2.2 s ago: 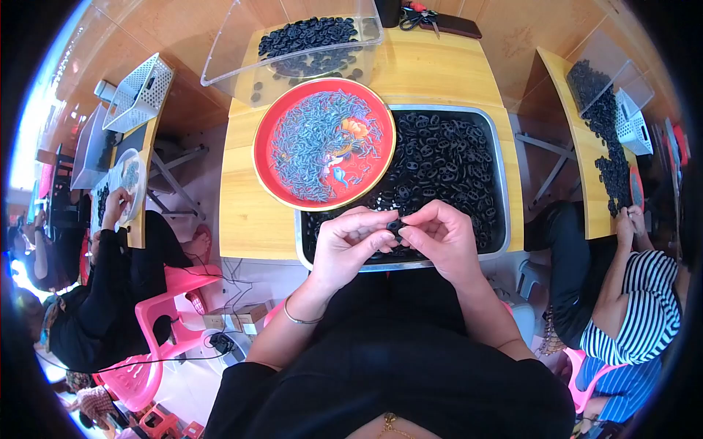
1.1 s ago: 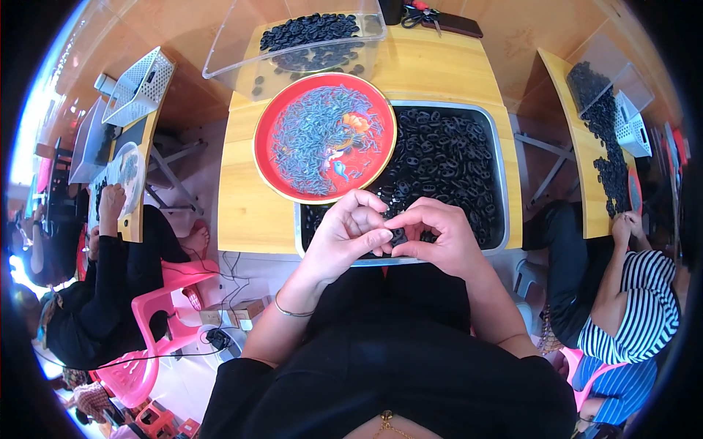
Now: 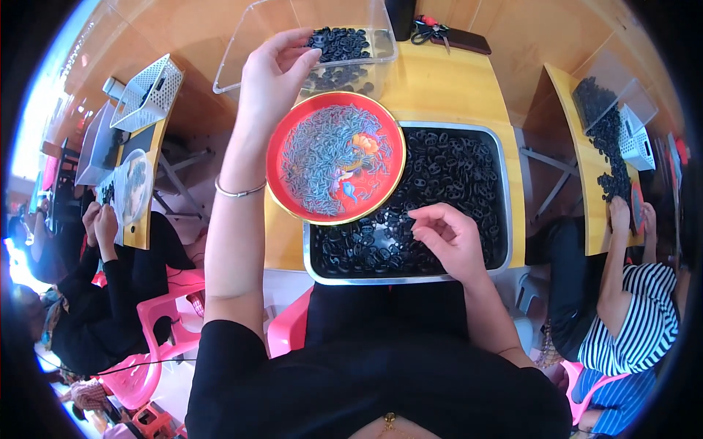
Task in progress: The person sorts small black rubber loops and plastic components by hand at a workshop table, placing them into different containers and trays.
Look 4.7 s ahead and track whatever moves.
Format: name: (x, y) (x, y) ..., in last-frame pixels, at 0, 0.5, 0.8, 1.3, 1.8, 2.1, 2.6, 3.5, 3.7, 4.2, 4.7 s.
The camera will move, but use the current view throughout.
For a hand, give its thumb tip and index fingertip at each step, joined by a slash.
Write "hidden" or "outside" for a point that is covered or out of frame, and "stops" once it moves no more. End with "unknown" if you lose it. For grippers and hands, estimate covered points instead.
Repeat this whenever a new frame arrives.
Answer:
small metal spring: hidden hidden hidden hidden hidden (374, 223) (382, 235) (388, 236) (387, 236) (387, 236) hidden
small black plastic insert: hidden hidden hidden hidden hidden hidden (403, 225) (395, 235) stops
left hand: (317, 49)/(315, 40) (358, 192)/(365, 188) (362, 170)/(366, 166) (370, 169)/(366, 168) (361, 176)/(360, 172) (371, 225)/(370, 217) (379, 238)/(385, 229) (389, 243)/(381, 223) stops
right hand: (418, 233)/(416, 211) (424, 231)/(422, 222) (427, 231)/(423, 223) (425, 232)/(423, 224) (424, 229)/(421, 221) (407, 236)/(405, 231) (416, 225)/(413, 216) (404, 232)/(402, 221) stops

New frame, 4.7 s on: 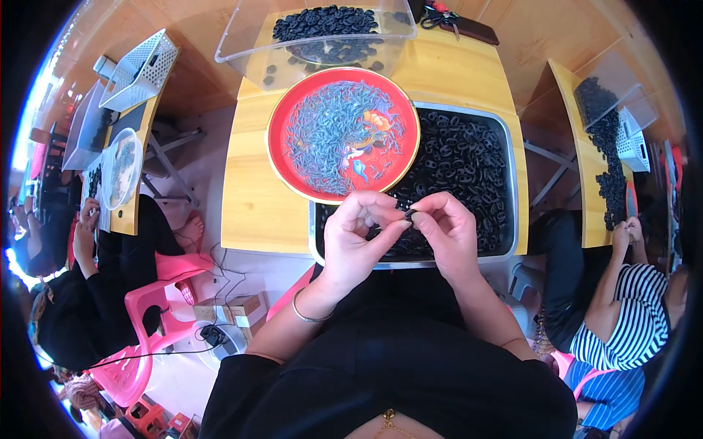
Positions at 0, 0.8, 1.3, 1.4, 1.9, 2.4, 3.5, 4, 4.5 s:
small black plastic insert: (410, 215) (416, 216) (454, 204) (453, 204) (451, 209) hidden (421, 225) (416, 225) (413, 228)
left hand: (407, 222)/(394, 199) (407, 223)/(403, 217) (401, 240)/(407, 218) (403, 242)/(410, 222) (409, 245)/(409, 233) (407, 240)/(409, 231) (399, 225)/(402, 208) (398, 228)/(402, 209) (400, 231)/(403, 212)
right hand: (418, 213)/(417, 205) (422, 215)/(417, 199) (459, 202)/(452, 193) (457, 204)/(452, 193) (456, 209)/(454, 199) unknown

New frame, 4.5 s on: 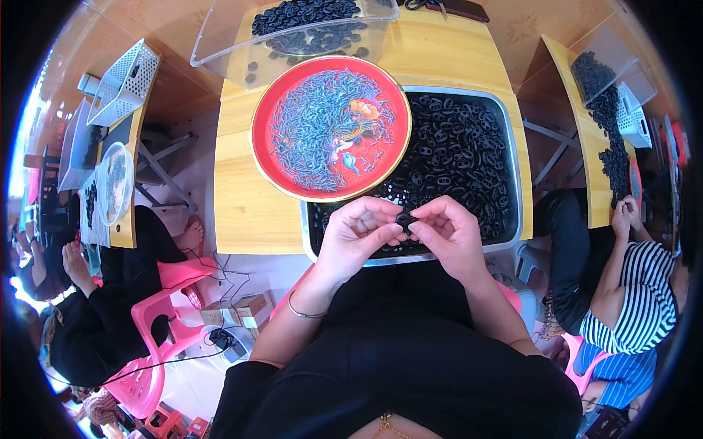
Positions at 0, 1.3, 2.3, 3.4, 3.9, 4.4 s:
black plastic oval housing: (403, 219) (409, 225) (406, 230) (402, 222) (403, 222) (402, 238)
right hand: (417, 223)/(418, 211) (424, 227)/(424, 216) (409, 243)/(405, 214) (413, 233)/(404, 205) (409, 232)/(403, 205) (403, 250)/(400, 223)

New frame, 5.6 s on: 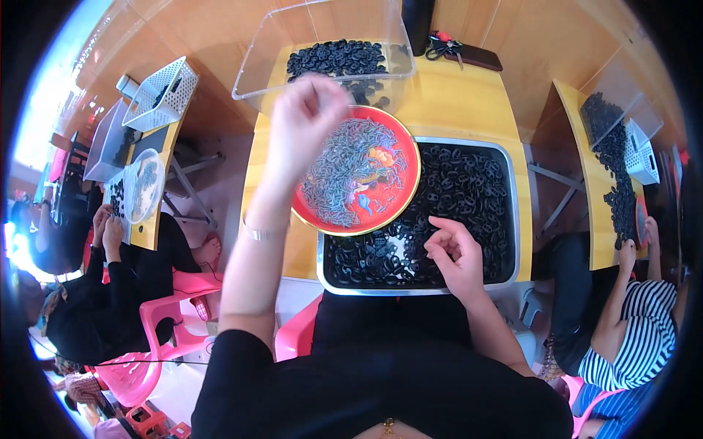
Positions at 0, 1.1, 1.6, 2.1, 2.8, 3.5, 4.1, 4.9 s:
small metal spring: hidden hidden hidden (361, 202) (387, 218) (389, 237) (390, 254) (389, 248)
left hand: (350, 101)/(346, 94) (371, 196)/(374, 193) (364, 195)/(365, 191) (361, 202)/(358, 197) (383, 217)/(381, 215) (362, 256)/(370, 268) (387, 253)/(390, 247) (387, 253)/(386, 246)
right hand: (432, 245)/(434, 217) (429, 246)/(429, 239) (426, 244)/(426, 236) (373, 205)/(371, 191) (392, 214)/(393, 214) (418, 264)/(418, 253) (407, 252)/(406, 242) (399, 248)/(402, 242)

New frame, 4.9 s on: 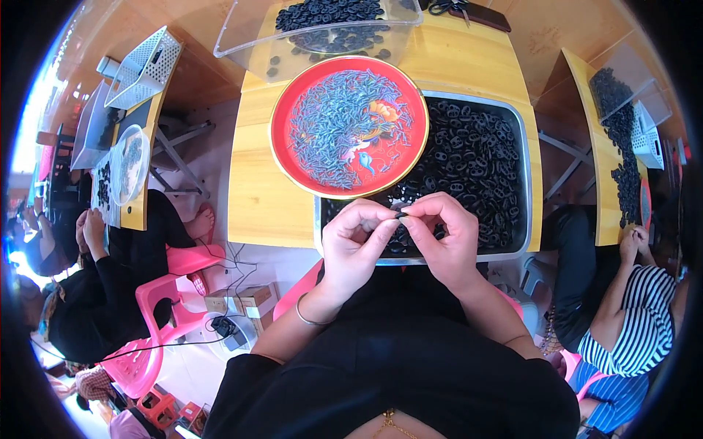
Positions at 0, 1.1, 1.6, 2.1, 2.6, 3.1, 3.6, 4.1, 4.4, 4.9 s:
small metal spring: (397, 215) (399, 211) (397, 216) (393, 214) (393, 226) (408, 216) (422, 207) (436, 199) (456, 193) (452, 200)
small black plastic insert: (402, 214) (405, 209) (403, 215) (398, 213) (396, 230) (399, 224) (398, 223) (443, 198) (463, 195) (458, 199)
left hand: (395, 221)/(394, 213) (393, 216)/(393, 210) (394, 220)/(393, 214) (387, 218)/(385, 212) (379, 216)/(388, 218) (387, 218)/(391, 219) (388, 221)/(389, 220) (417, 230)/(417, 210) (411, 239)/(414, 221) (412, 235)/(411, 228)
right hand: (409, 215)/(412, 209) (410, 212)/(412, 206) (407, 215)/(410, 209) (401, 217)/(403, 213) (407, 226)/(406, 221) (406, 230)/(406, 214) (404, 228)/(401, 209) (447, 204)/(442, 185) (467, 197)/(463, 186) (465, 199)/(460, 192)

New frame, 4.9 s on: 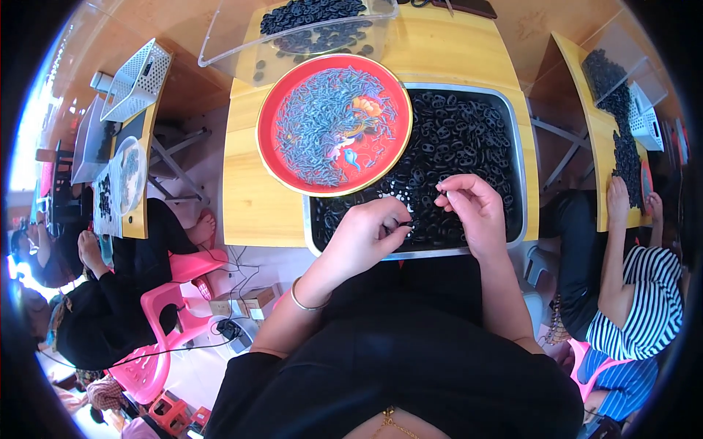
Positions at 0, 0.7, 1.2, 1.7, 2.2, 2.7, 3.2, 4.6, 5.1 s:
small black plastic insert: (446, 191) (407, 206) (404, 208) (395, 210) (396, 208) (391, 208) hidden hidden hidden
black plastic oval housing: (405, 224) (379, 211) (377, 203) (381, 211) (376, 206) (378, 206) (385, 209) (388, 226) (391, 233)
left hand: (403, 230)/(401, 223) (382, 211)/(379, 202) (373, 207)/(368, 194) (376, 216)/(375, 196) (376, 214)/(373, 190) (376, 215)/(374, 191) (380, 217)/(382, 195) (382, 222)/(378, 190) (384, 228)/(382, 196)
right hand: (454, 190)/(448, 184) (416, 208)/(413, 194) (408, 212)/(402, 195) (400, 214)/(400, 202) (400, 213)/(401, 199) (398, 213)/(396, 199) (395, 214)/(400, 203) (389, 243)/(382, 207) (387, 248)/(390, 223)

